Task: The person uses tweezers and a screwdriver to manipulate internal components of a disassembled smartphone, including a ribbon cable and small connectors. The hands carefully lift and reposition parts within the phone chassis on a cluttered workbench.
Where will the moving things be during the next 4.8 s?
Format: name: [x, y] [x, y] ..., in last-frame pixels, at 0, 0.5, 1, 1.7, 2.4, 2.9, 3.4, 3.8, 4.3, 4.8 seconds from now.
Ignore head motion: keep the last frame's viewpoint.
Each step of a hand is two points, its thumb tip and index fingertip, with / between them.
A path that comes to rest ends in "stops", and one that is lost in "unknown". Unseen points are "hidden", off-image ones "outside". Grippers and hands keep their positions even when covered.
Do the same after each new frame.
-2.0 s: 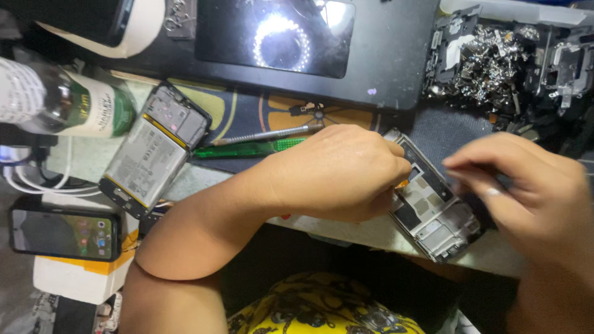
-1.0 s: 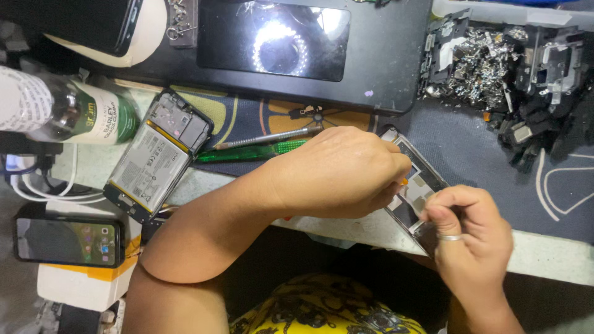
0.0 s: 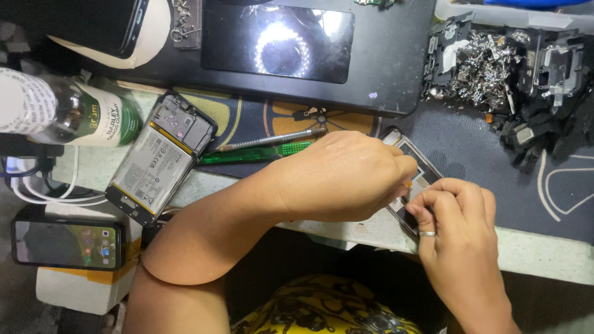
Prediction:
orange ribbon cable: [407, 185] hidden hidden hidden hidden [417, 201] [438, 181] [437, 177] [435, 173] [427, 179]
left hand: [401, 191]/[389, 183] [400, 189]/[392, 183] [394, 190]/[392, 183] [407, 195]/[396, 184] [406, 194]/[407, 174] [407, 226]/[410, 191] [430, 242]/[419, 212] [424, 216]/[418, 205] [419, 213]/[418, 214] [423, 230]/[408, 219]
right hand: [413, 209]/[421, 204] [406, 217]/[416, 206] [412, 210]/[425, 212] [415, 203]/[422, 208] [410, 203]/[426, 179] [422, 211]/[407, 176] [432, 198]/[420, 181] [437, 196]/[424, 181] [436, 193]/[426, 179] [427, 192]/[423, 182]

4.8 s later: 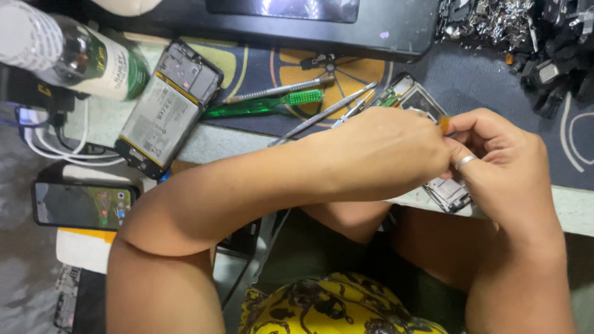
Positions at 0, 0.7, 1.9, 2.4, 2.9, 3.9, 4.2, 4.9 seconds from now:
orange ribbon cable: [445, 124] [419, 134] [413, 131] [409, 132] [414, 123] [410, 132] stops
left hand: [439, 173]/[424, 165] [429, 171]/[423, 159] [431, 167]/[421, 157] [433, 161]/[423, 150] [434, 166]/[421, 158] [440, 169]/[428, 166] [430, 168]/[424, 169] [441, 173]/[428, 169]
right hand: [445, 144]/[440, 133] [432, 145]/[428, 135] [430, 130]/[432, 127] [435, 130]/[432, 127] [428, 125]/[428, 125] [433, 129]/[430, 124] [425, 131]/[431, 123] [428, 133]/[433, 123]

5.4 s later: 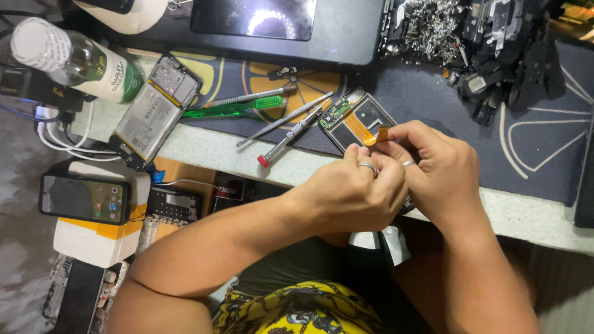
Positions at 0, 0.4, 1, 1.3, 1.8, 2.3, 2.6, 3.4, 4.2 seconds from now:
orange ribbon cable: [368, 139] [364, 138] [366, 142] [366, 141] [362, 130] stops
left hand: [388, 180]/[379, 163] [369, 171]/[361, 165] [371, 181]/[359, 169] [368, 175]/[364, 162] [377, 171]/[370, 162] [383, 167]/[374, 160] [380, 172]/[370, 158] [376, 174]/[375, 158] [380, 177]/[377, 164]
right hand: [385, 142]/[389, 135] [384, 152]/[381, 138] [392, 160]/[384, 149] [396, 171]/[384, 154] [386, 167]/[365, 148] [380, 168]/[379, 158] [388, 163]/[382, 159] [394, 157]/[389, 150] [400, 158]/[385, 142]

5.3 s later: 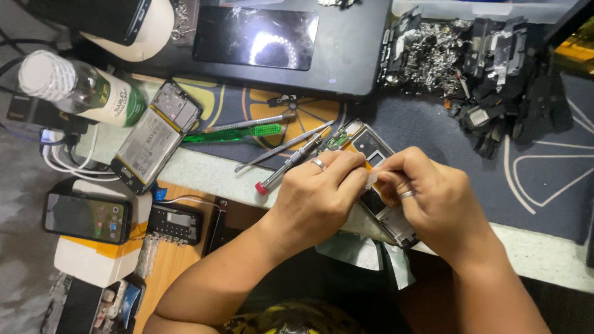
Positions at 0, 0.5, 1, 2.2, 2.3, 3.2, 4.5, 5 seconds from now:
orange ribbon cable: [368, 165] [361, 162] [356, 160] [363, 155] hidden hidden hidden hidden
clear plastic film: [371, 178] [368, 185] [357, 179] [370, 193] [365, 189] [379, 196] [373, 187] [369, 170]
left hand: [356, 184]/[360, 174] [358, 185]/[351, 174] [350, 177]/[347, 168] [358, 179]/[358, 171] [358, 177]/[357, 172] [360, 179]/[360, 163] [358, 173]/[358, 162] [348, 166]/[351, 161]
right hand: [388, 174]/[388, 171] [378, 184]/[376, 157] [369, 182]/[367, 163] [372, 175]/[370, 171] [376, 169]/[370, 166] [374, 174]/[366, 157] [375, 175]/[366, 153] [379, 171]/[367, 154]

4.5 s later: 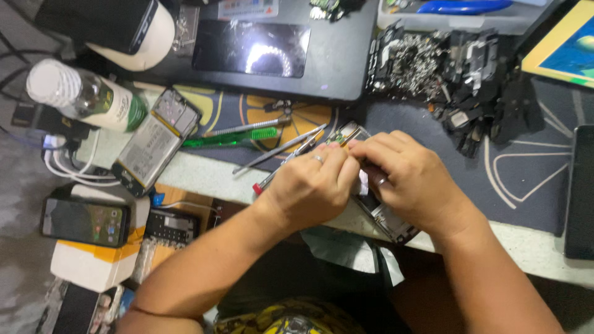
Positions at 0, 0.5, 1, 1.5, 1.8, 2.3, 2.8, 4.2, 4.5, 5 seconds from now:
orange ribbon cable: hidden hidden [346, 147] hidden hidden hidden [366, 172] [366, 172] hidden hidden
clear plastic film: [362, 183] [358, 167] [352, 174] [365, 174] [370, 176] [374, 172] [371, 159] [366, 136] [363, 136] [360, 139]
left hand: [347, 170]/[348, 160] [338, 164]/[340, 158] [342, 174]/[343, 152] [345, 173]/[343, 152] [351, 167]/[344, 160] [352, 162]/[352, 153] [338, 176]/[332, 151] [343, 128]/[344, 122] [385, 214]/[369, 183] [393, 207]/[377, 187]
right hand: [364, 172]/[355, 150] [368, 167]/[356, 151] [357, 158]/[354, 153] [377, 162]/[354, 149] [372, 160]/[357, 149] [374, 160]/[363, 148] [369, 149]/[365, 138] [389, 143]/[374, 137] [388, 139]/[377, 132] [391, 144]/[375, 140]

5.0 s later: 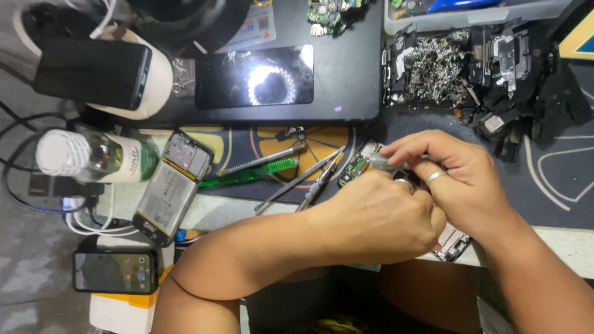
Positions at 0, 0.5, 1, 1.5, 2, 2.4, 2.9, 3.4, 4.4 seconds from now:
orange ribbon cable: hidden hidden hidden [374, 186] [362, 181] [353, 166] [364, 150] [359, 144] [382, 182]
clear plastic film: [381, 162] [385, 166] [390, 171] [396, 175] hidden hidden hidden hidden hidden
left hand: [428, 239]/[407, 218] [417, 220]/[413, 212] [378, 204]/[374, 192] [349, 194]/[342, 186] [329, 183]/[323, 177] [323, 158]/[317, 156] [349, 131]/[335, 128] [344, 118]/[325, 115] [339, 252]/[341, 243]
right hand: [416, 164]/[398, 163] [406, 165]/[390, 169] [411, 187]/[361, 147] [418, 180]/[379, 150] [416, 179]/[386, 172] [396, 182]/[386, 171] [406, 176]/[398, 169] [427, 190]/[403, 192] [405, 190]/[393, 179]

